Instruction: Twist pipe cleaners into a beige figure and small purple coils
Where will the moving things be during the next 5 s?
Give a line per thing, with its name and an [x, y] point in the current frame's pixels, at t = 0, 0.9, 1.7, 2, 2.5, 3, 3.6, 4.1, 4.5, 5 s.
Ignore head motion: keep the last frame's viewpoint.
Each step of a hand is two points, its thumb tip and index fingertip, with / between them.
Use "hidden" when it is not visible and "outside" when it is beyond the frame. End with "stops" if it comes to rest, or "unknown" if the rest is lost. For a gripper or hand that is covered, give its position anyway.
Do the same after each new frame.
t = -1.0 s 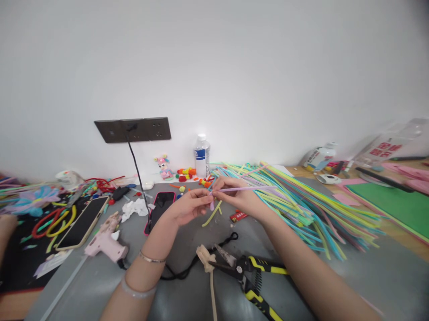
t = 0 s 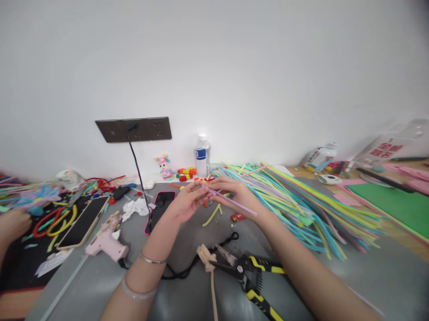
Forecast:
purple pipe cleaner coil: [225, 199] [222, 195] [218, 190] [214, 189] [212, 188] [216, 187] [216, 193] [216, 201] [212, 194] [210, 189]
left hand: [211, 187]/[206, 186] [218, 201]/[215, 204] [212, 188]/[209, 191] [210, 187]/[206, 185] [214, 191]/[210, 188] [210, 185]/[209, 187] [220, 198]/[216, 203] [220, 201]/[217, 203] [215, 192]/[212, 192] [211, 187]/[206, 187]
right hand: [210, 199]/[204, 191] [218, 199]/[217, 198] [213, 190]/[205, 189] [213, 188]/[207, 188] [215, 186]/[213, 189] [216, 185]/[217, 186] [216, 193]/[217, 196] [215, 192]/[216, 193] [215, 191]/[208, 192] [212, 192]/[206, 188]

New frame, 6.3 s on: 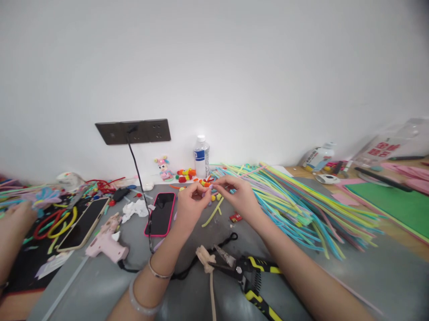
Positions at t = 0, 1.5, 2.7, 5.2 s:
purple pipe cleaner coil: [210, 187] [217, 195] [199, 210] [165, 238]
left hand: [211, 191]/[207, 198] [217, 197]/[214, 198] [201, 210]/[200, 209] [159, 292]/[150, 261]
right hand: [214, 186]/[212, 188] [218, 199]/[218, 198] [241, 204]/[234, 198] [321, 246]/[316, 241]

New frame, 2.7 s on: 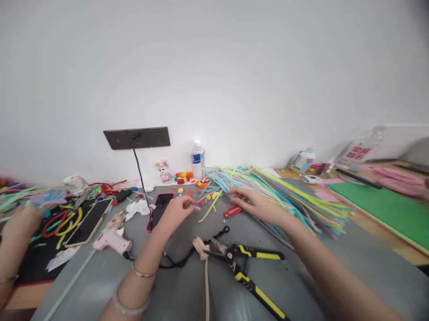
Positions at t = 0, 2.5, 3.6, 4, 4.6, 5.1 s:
purple pipe cleaner coil: [196, 208] [166, 233] [173, 221] [188, 215] [185, 211] [189, 215]
left hand: [198, 206]/[198, 206] [160, 282]/[153, 253] [171, 222]/[173, 223] [184, 214]/[191, 211] [182, 211]/[186, 207] [186, 215]/[194, 209]
right hand: [232, 199]/[226, 195] [302, 236]/[299, 232] [315, 247]/[316, 234] stops

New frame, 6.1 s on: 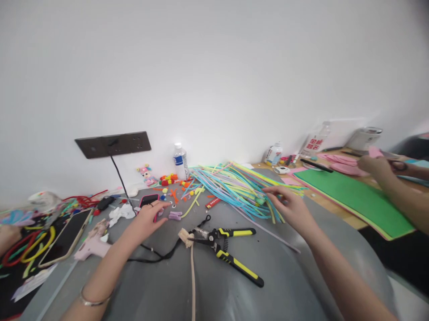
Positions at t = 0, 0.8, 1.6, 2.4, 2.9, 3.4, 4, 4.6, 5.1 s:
long purple pipe cleaner: hidden [255, 128] [196, 156] [225, 159] [250, 166] [269, 143] [259, 169] [247, 183] [217, 184]
short purple pipe cleaner: hidden hidden hidden hidden hidden [214, 163] [210, 163] [195, 208] [195, 208]
pale yellow pipe cleaner: hidden [242, 135] [195, 150] [227, 168] hidden hidden hidden hidden hidden
left hand: [165, 216]/[171, 206] [161, 217]/[167, 210] [200, 198]/[201, 193] [223, 184]/[226, 187] [225, 184]/[225, 175] [201, 160]/[200, 165] [184, 166]/[189, 171] [177, 213]/[174, 213] [184, 201]/[183, 201]
right hand: [267, 193]/[262, 193] [244, 147]/[245, 155] [196, 165]/[197, 168] [226, 168]/[223, 169] [251, 173]/[250, 178] [263, 155]/[263, 160] [257, 151]/[261, 167] [216, 183]/[216, 186] [197, 191]/[201, 193]

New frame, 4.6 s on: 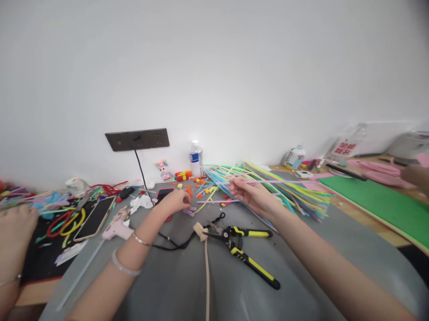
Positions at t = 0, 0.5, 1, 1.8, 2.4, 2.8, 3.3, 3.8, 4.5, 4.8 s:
long purple pipe cleaner: [268, 182] [235, 181] [242, 180] [247, 179] [281, 206] [284, 214] [269, 174] [256, 186] [231, 170] [231, 169]
left hand: [191, 207]/[189, 206] [200, 195]/[199, 195] [207, 195]/[205, 192] [205, 196]/[207, 198] [205, 200]/[209, 202] [191, 197]/[192, 195] [211, 183]/[207, 187] [206, 166]/[204, 172] [208, 178]/[208, 179] [207, 181]/[207, 182]
right hand: [234, 180]/[234, 183] [215, 186]/[218, 189] [213, 188]/[217, 190] [212, 192]/[215, 195] [212, 195]/[215, 199] [220, 197]/[220, 201] [210, 182]/[208, 185] [209, 173]/[208, 174] [211, 178]/[212, 178] [212, 178]/[213, 180]

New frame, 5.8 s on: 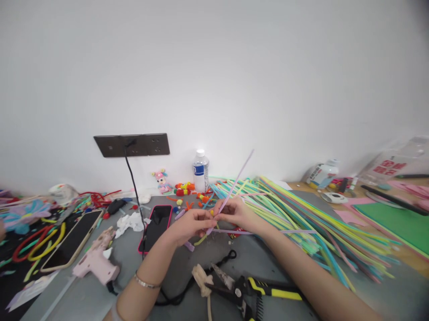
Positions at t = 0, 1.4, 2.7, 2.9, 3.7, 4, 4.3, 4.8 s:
long purple pipe cleaner: [231, 191] [247, 200] [233, 194] [227, 193] [227, 196] [231, 198] [229, 198] [244, 214]
left hand: [220, 222]/[213, 227] [213, 210]/[212, 213] [217, 219]/[215, 223] [219, 225]/[215, 229] [221, 223]/[215, 231] [221, 228]/[216, 232] [219, 224]/[213, 228] [214, 213]/[209, 214]
right hand: [214, 218]/[214, 216] [216, 208]/[216, 209] [216, 217]/[216, 218] [215, 213]/[216, 213] [216, 221]/[216, 213] [215, 220]/[215, 217] stops

